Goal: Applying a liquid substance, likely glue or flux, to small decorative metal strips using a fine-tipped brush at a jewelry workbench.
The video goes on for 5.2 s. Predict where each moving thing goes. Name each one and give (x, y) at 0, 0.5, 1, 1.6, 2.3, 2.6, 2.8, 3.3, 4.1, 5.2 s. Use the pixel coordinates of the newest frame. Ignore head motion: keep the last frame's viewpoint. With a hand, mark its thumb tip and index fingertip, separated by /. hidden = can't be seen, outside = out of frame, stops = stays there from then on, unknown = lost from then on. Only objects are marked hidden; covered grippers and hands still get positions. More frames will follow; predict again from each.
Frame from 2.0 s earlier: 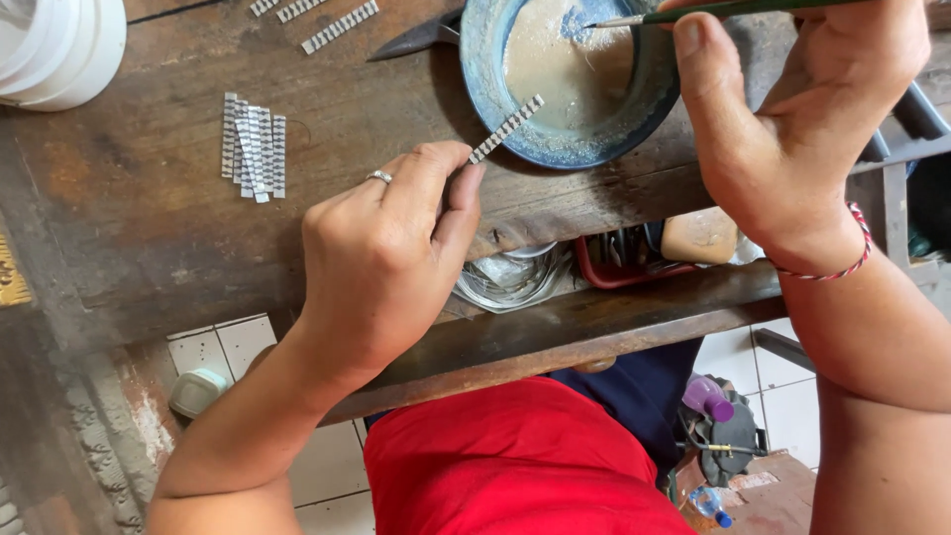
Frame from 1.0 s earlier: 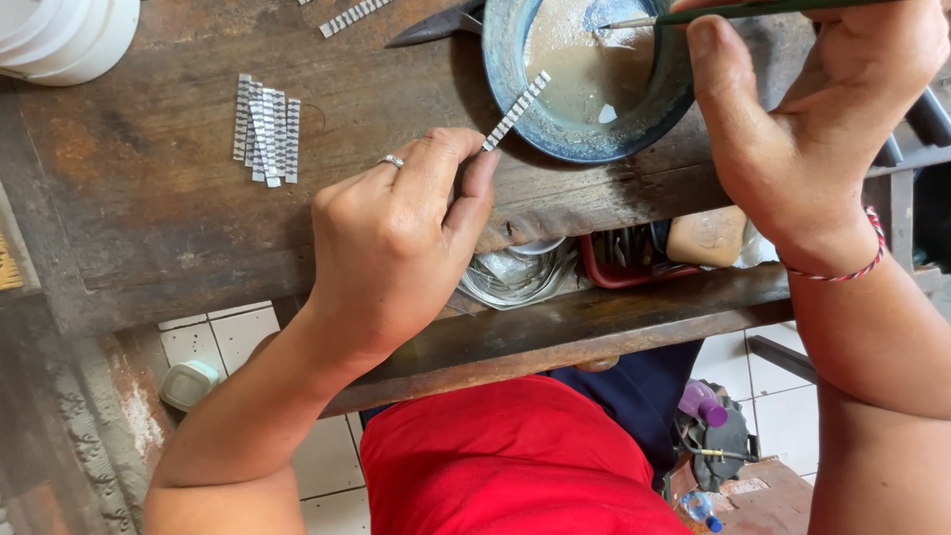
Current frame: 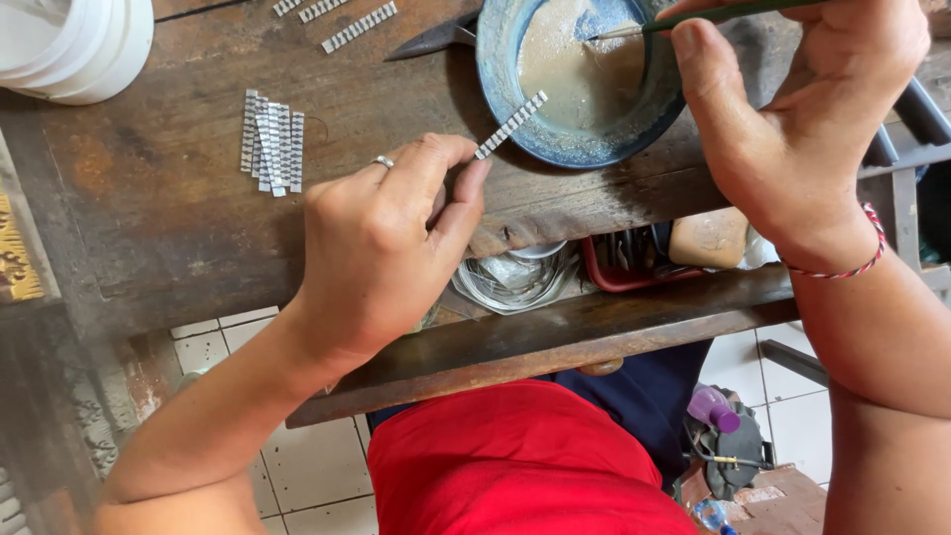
small ridged silver metal strip: (511, 125) (495, 98) (507, 104) stops
green fine-tipped brush: (765, 7) (761, 2) (768, 39) (711, 198) (711, 213) stops
left hand: (468, 155)/(462, 164) (461, 138)/(453, 147) (480, 141)/(464, 146) stops
right hand: (688, 5)/(728, 11) (684, 4)/(695, 16) (679, 51)/(740, 32) (583, 153)/(598, 170) (576, 166)/(588, 174) (580, 172)/(586, 174) (578, 173)/(585, 174) (578, 175)/(586, 171) (582, 177)/(583, 179) (582, 176)/(588, 181)

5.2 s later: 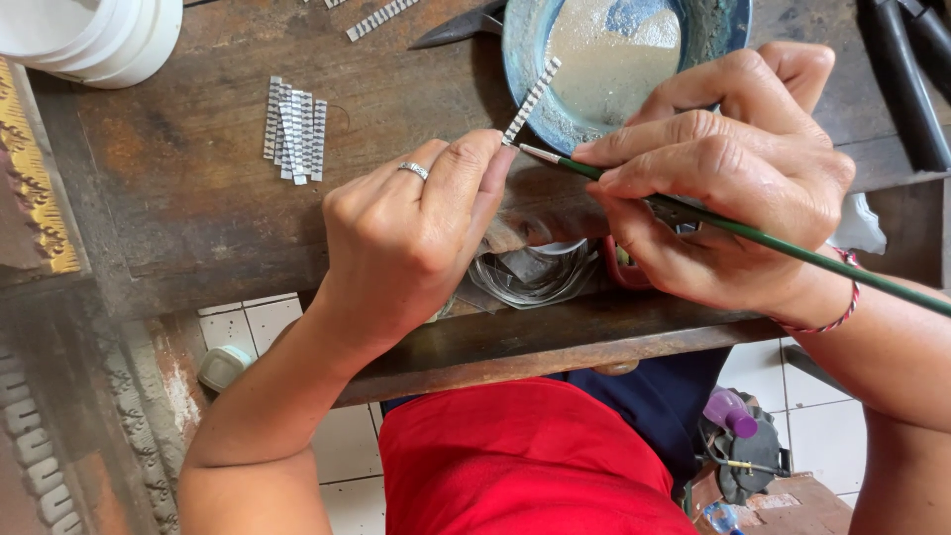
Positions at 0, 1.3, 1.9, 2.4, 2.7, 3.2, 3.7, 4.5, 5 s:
small ridged silver metal strip: (532, 100) (533, 99) (532, 99) (532, 99) (531, 99) (532, 100) (532, 99) (540, 116) (534, 120)
green fine-tipped brush: (740, 229) (745, 230) (750, 225) (747, 224) (748, 225) (746, 225) (750, 223) (800, 61) outside
left hand: (502, 142)/(485, 148) (504, 145)/(486, 147) (505, 144)/(486, 147) (504, 143)/(486, 145) (504, 144)/(486, 145) (504, 144)/(486, 146) (501, 143)/(485, 146) (503, 161)/(500, 157) (489, 162)/(486, 159)
right hand: (605, 178)/(611, 183) (609, 177)/(607, 185) (609, 166)/(615, 177) (607, 171)/(614, 177) (604, 170)/(613, 174) (607, 179)/(611, 178) (614, 170)/(630, 176) (697, 63)/(736, 62) outside

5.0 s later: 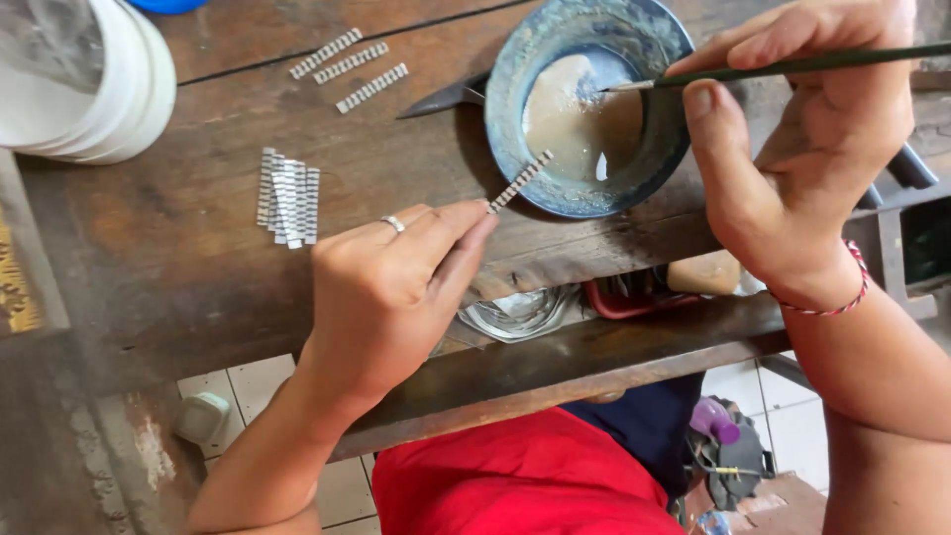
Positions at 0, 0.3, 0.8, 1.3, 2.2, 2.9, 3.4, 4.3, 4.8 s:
small ridged silver metal strip: (520, 181) (516, 178) (515, 178) (521, 186) (519, 197) (516, 197) (524, 222) (532, 241) (532, 241)
green fine-tipped brush: (802, 65) (775, 74) (765, 73) (761, 68) (768, 68) (718, 213) (764, 78) (731, 204) (717, 212)
left hand: (481, 220)/(478, 217) (478, 214)/(474, 217) (475, 212)/(472, 215) (475, 213)/(475, 215) (474, 211)/(472, 214) (471, 210)/(469, 216) (479, 222)/(478, 220) (492, 229)/(489, 234) (497, 228)/(487, 229)
right hand: (704, 71)/(761, 56) (696, 74)/(746, 67) (685, 75)/(735, 70) (689, 75)/(734, 68) (695, 66)/(723, 67) (604, 195)/(628, 205) (706, 94)/(779, 62) (629, 212)/(686, 202) (598, 221)/(647, 213)

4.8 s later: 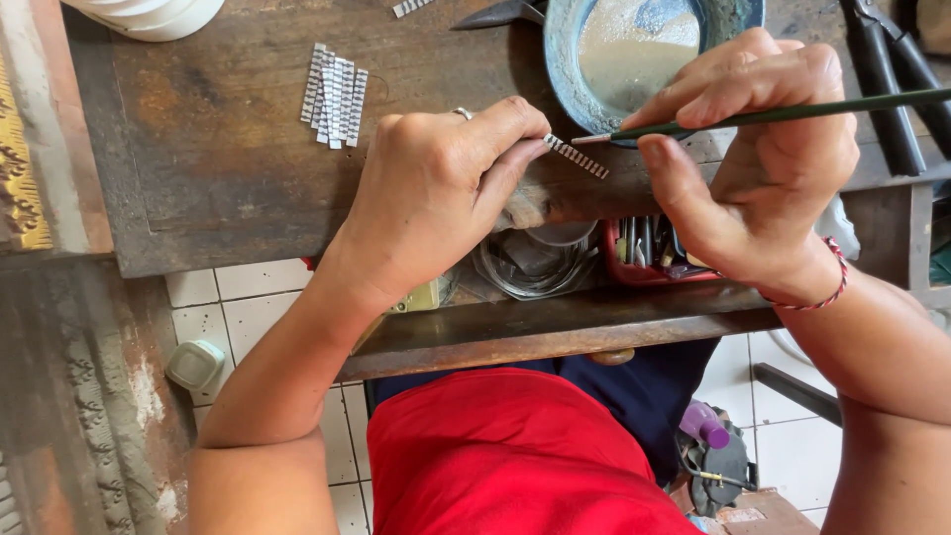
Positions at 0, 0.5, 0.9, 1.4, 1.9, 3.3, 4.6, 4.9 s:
small ridged silver metal strip: (576, 156) (575, 157) (575, 156) (576, 156) (576, 156) (576, 159) (566, 134) (567, 135)
green fine-tipped brush: (780, 114) (766, 116) (764, 115) (762, 113) (759, 108) (772, 100) (763, 109) (762, 112)
left hand: (543, 139)/(533, 139) (542, 140)/(532, 140) (541, 139)/(531, 139) (539, 140)/(533, 139) (539, 140)/(533, 140) (539, 141)/(535, 140) (529, 122)/(525, 126) (528, 123)/(524, 127)
right hand: (652, 128)/(706, 116) (641, 130)/(694, 115) (640, 127)/(691, 116) (643, 125)/(696, 114) (648, 120)/(703, 108) (678, 107)/(738, 90) (649, 107)/(683, 113) (649, 108)/(684, 113)

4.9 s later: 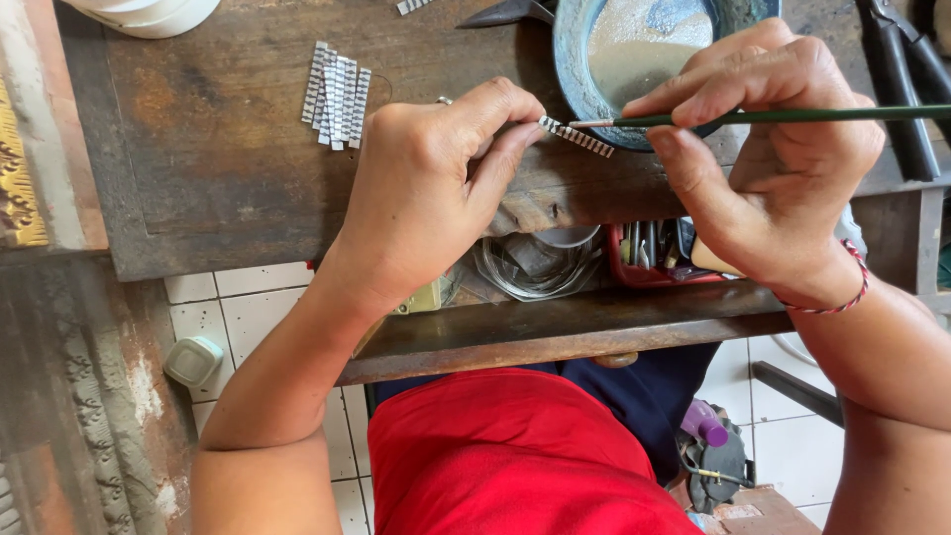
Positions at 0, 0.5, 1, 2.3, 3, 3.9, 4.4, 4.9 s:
small ridged silver metal strip: (576, 137) (576, 135) (570, 126) (574, 132) (543, 93) (558, 115) (588, 104) (561, 89)
green fine-tipped brush: (780, 116) (780, 114) (809, 70) (783, 95) (866, 4) outside outside (807, 9)
left hand: (536, 125)/(533, 129) (536, 125)/(532, 129) (528, 120)/(525, 127) (533, 124)/(530, 127) (493, 98)/(494, 104) (508, 117)/(509, 120) (541, 110)/(539, 110) (515, 99)/(514, 113)
right hand: (662, 111)/(698, 116) (665, 112)/(700, 114) (732, 72)/(786, 60) (684, 95)/(724, 95) outside/(811, 4) (775, 16)/(786, 30) outside (790, 1)/(794, 19)

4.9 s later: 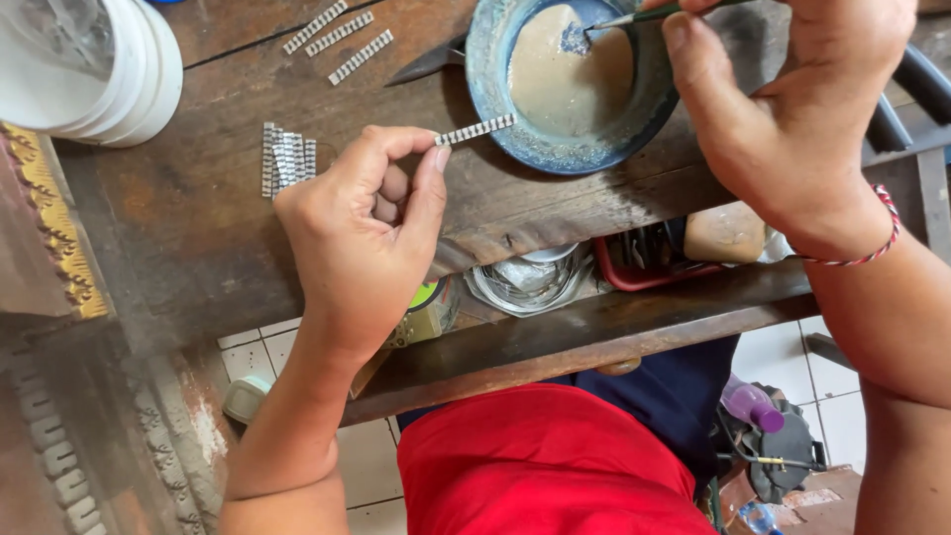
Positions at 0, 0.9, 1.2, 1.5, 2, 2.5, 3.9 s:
green fine-tipped brush: (713, 3) outside (781, 2) (770, 4) (765, 13) (708, 159) (705, 173)
left hand: (434, 147)/(434, 160) (436, 157)/(430, 168) (443, 158)/(435, 172) (449, 164)/(441, 175) (457, 169)/(449, 185) stops
right hand: outside/(702, 15) (688, 4)/(706, 10) outside/(697, 19) outside/(683, 17) (682, 5)/(682, 27) (596, 128)/(623, 137) (587, 137)/(596, 153)

